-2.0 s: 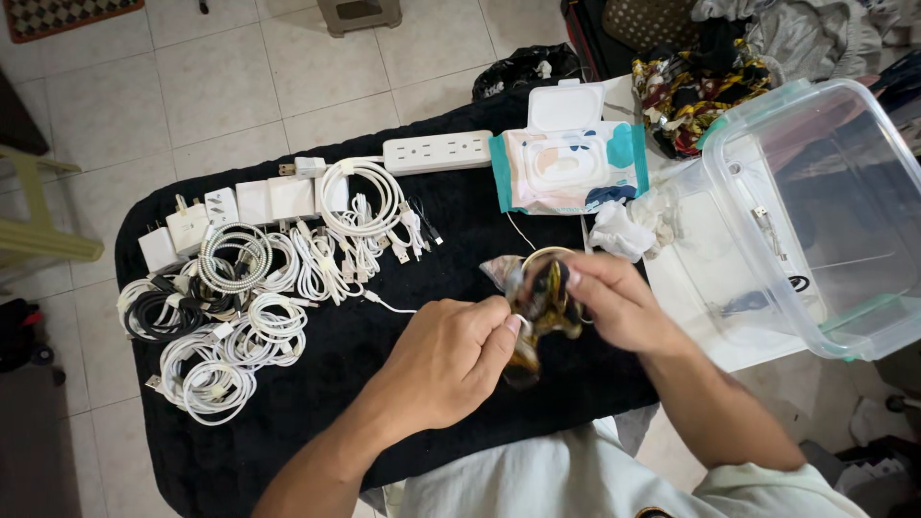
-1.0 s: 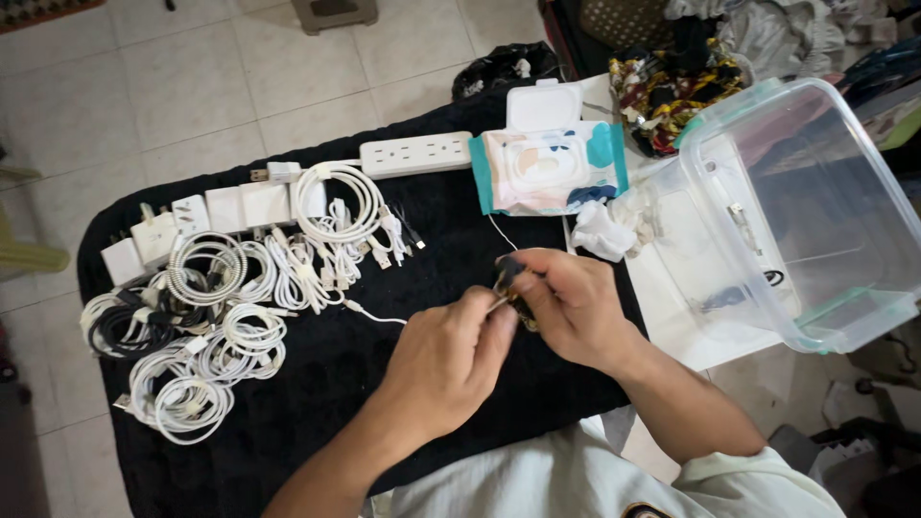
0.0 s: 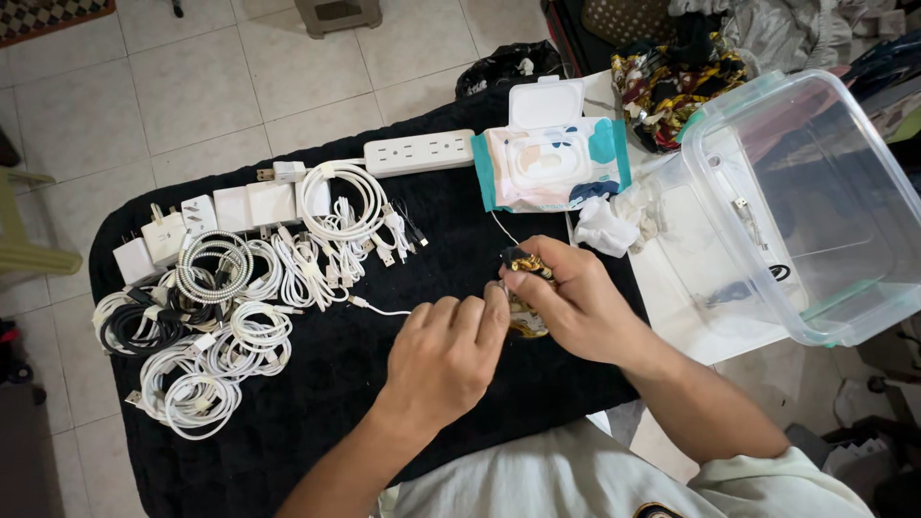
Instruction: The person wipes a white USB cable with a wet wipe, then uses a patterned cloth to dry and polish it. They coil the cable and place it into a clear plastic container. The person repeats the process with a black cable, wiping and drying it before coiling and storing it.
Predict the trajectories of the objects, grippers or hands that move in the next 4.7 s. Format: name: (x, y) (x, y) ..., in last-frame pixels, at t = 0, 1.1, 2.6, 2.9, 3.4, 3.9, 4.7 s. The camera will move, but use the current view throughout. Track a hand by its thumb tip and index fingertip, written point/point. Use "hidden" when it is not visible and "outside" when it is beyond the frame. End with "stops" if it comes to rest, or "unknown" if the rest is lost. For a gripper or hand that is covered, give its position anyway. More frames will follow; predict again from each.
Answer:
white USB cable: (394, 312) (406, 320) (395, 324) (459, 264) (473, 322) (428, 296) (438, 305)
black and gold patterned cloth: (525, 285) (513, 270) (493, 246) (513, 258) (482, 301) (490, 348) (538, 337)
left hand: (491, 320)/(492, 286) (511, 298)/(510, 307) (507, 299)/(497, 307) (467, 282)/(460, 291) (474, 304)/(450, 305) (334, 245)/(349, 295) (391, 279)/(386, 321)
right hand: (513, 271)/(511, 281) (534, 235)/(514, 226) (511, 226)/(498, 230) (549, 233)/(517, 239) (487, 284)/(489, 294) (506, 311)/(510, 326) (533, 298)/(547, 320)

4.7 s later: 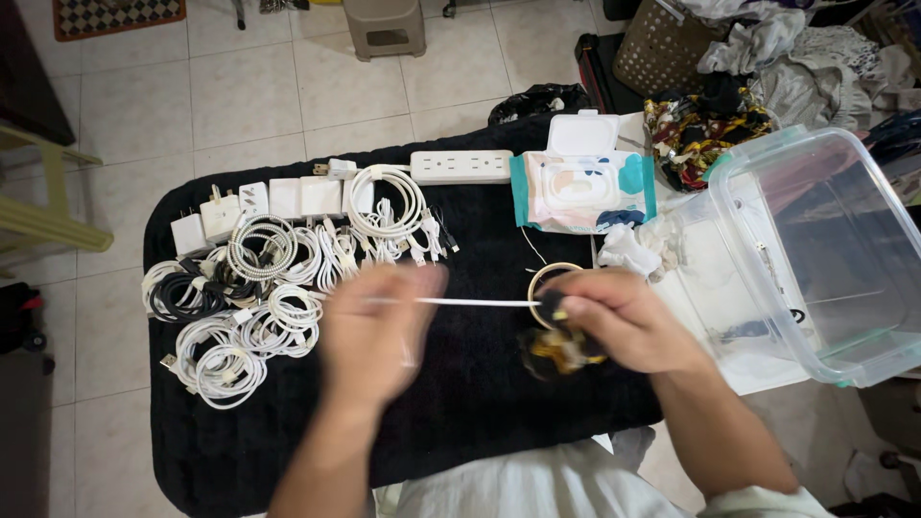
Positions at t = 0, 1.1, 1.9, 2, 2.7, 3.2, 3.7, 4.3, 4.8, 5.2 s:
white USB cable: (468, 302) (441, 291) (495, 301) (489, 322) (467, 310) (470, 252) (444, 269) (435, 326) (471, 263) (468, 271)
black and gold patterned cloth: (558, 342) (565, 368) (527, 372) stops
left hand: (427, 273)/(418, 312) (411, 252)/(426, 251) (421, 271)/(429, 253) (402, 265)/(413, 247) (466, 313)/(461, 306) (420, 232)/(471, 236) (412, 226)/(443, 249) (412, 223)/(426, 256) (454, 244)/(464, 295) (463, 278)/(481, 300)
right hand: (556, 304)/(568, 326) (549, 310)/(549, 326) (530, 318)/(527, 322) (543, 311)/(551, 306) (492, 310)/(492, 299) (491, 270)/(491, 267) (451, 294)/(464, 295) (492, 336)/(497, 327) (480, 277)/(487, 265) (480, 279)/(478, 267)

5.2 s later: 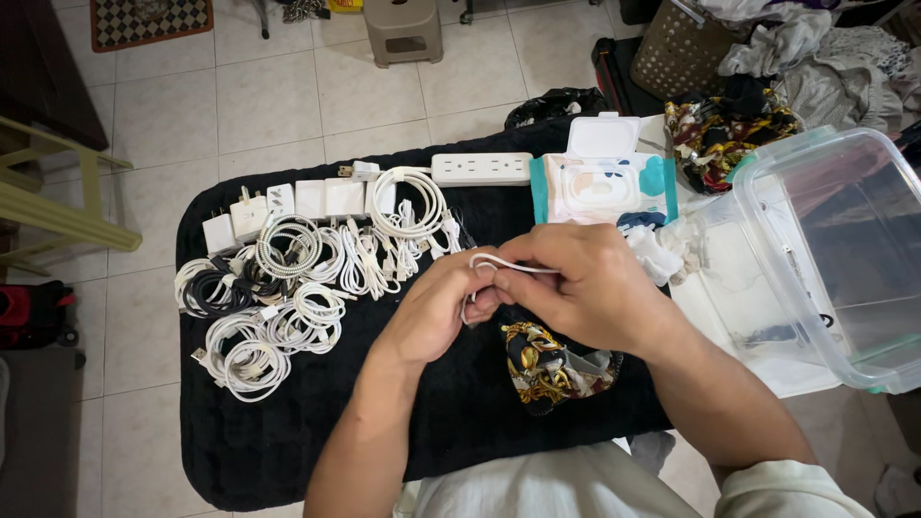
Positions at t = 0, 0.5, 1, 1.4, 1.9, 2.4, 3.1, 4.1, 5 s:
white USB cable: (492, 265) (479, 286) (486, 288) (492, 276) (503, 275) (495, 263) (500, 263) (477, 286) (466, 315)
left hand: (486, 272)/(504, 294) (469, 226)/(489, 265) (478, 222)/(505, 264) (467, 222)/(498, 260) (490, 247)/(530, 263) (499, 250)/(524, 263) (462, 231)/(479, 268) (499, 248)/(474, 269) (427, 224)/(443, 278)
right hand: (505, 272)/(504, 260) (513, 282)/(506, 274) (500, 295)/(502, 287) (528, 265)/(528, 257) (532, 296)/(530, 290) (522, 267)/(526, 264) (507, 280)/(517, 261) (488, 309)/(495, 286) (507, 352)/(510, 333)

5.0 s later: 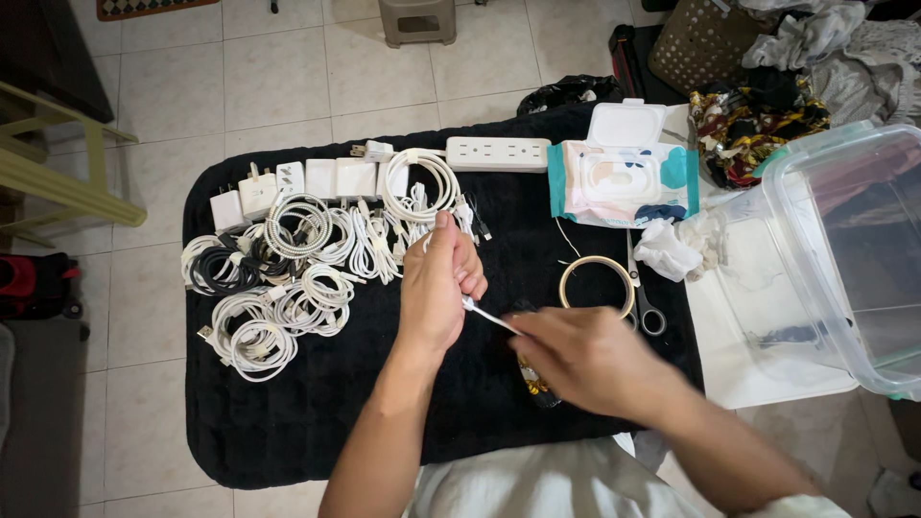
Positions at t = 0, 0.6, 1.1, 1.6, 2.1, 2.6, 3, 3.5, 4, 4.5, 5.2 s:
white USB cable: (475, 307) (491, 265) (480, 259) (471, 255) (512, 271) (532, 267) (537, 286) (515, 286) (533, 293) (522, 306) (509, 273)
left hand: (438, 212)/(452, 268) (486, 230)/(493, 279) (504, 243)/(505, 269) (496, 242)/(513, 244) (523, 289)/(533, 275) (523, 247)/(523, 285) (529, 264)/(504, 296) (522, 296)/(529, 272) (528, 304)/(522, 290) (526, 315)/(500, 315) (496, 280)/(480, 298)
right hand: (516, 346)/(520, 327) (528, 281)/(534, 266) (510, 291)/(508, 274) (530, 289)/(530, 276) (542, 254)/(545, 244) (554, 258)/(545, 246) (548, 300)/(541, 265) (557, 296)/(552, 281) (547, 309)/(539, 275) (551, 330)/(537, 300) (569, 244)/(584, 240)

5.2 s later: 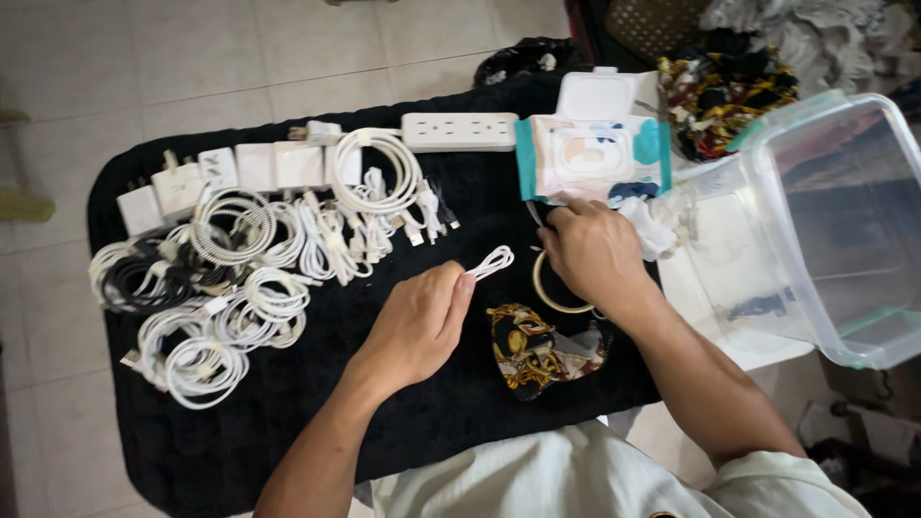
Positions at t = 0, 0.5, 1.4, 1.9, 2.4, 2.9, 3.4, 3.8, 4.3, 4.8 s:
white USB cable: (484, 268) (483, 255) (507, 313) (499, 297) (484, 296) (498, 293) (483, 286) (495, 290) (494, 285) (484, 294)
white twist tie: (535, 216) (479, 252) (490, 306) (489, 321) (483, 309) (488, 307) (480, 304) (490, 307) stops
left hand: (470, 277)/(453, 295) (471, 271)/(456, 288) (488, 309)/(472, 331) (478, 291)/(463, 316) (461, 292)/(455, 322) (470, 303)/(479, 330) (455, 293)/(474, 326) (484, 310)/(482, 317) (484, 303)/(479, 291) (479, 304)/(474, 296)
right hand: (543, 231)/(558, 226) (503, 284)/(506, 275) (539, 271)/(521, 246) (497, 316)/(489, 308) (482, 315)/(495, 299) (511, 305)/(504, 322) (495, 308)/(507, 291) (512, 297)/(511, 312) (506, 291)/(510, 309) (504, 304)/(504, 308)

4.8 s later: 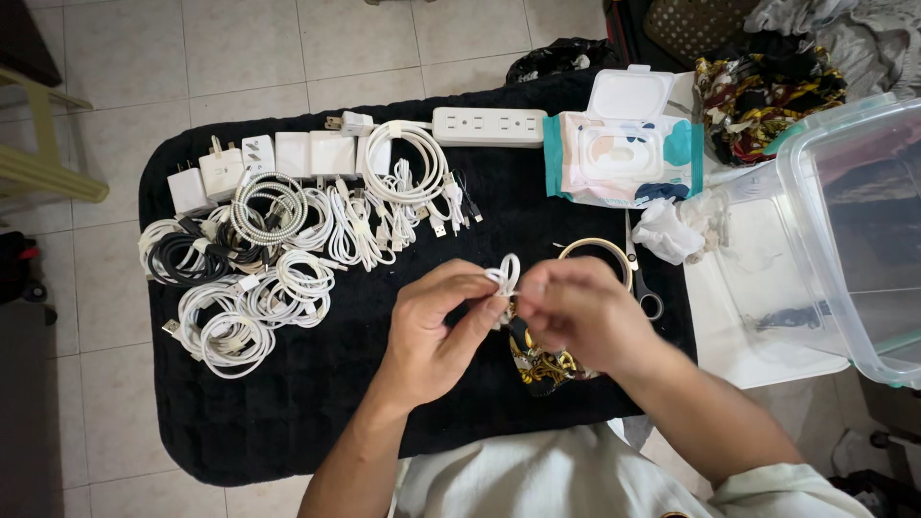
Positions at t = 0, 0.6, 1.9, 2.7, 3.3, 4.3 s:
white USB cable: (504, 286) (499, 281) (502, 283) (504, 281) (509, 263) (476, 203)
white twist tie: (508, 294) (506, 286) (510, 284) (505, 283) (510, 261) (478, 202)
left hand: (498, 295)/(493, 287) (495, 295)/(493, 289) (502, 293)/(501, 285) (497, 287)/(512, 278) (511, 272)/(499, 270) (494, 275)/(483, 268)
right hand: (523, 298)/(522, 302) (531, 295)/(529, 303) (523, 285)/(530, 278) (523, 289)/(517, 260) (513, 265)/(503, 267) (492, 194)/(491, 168)

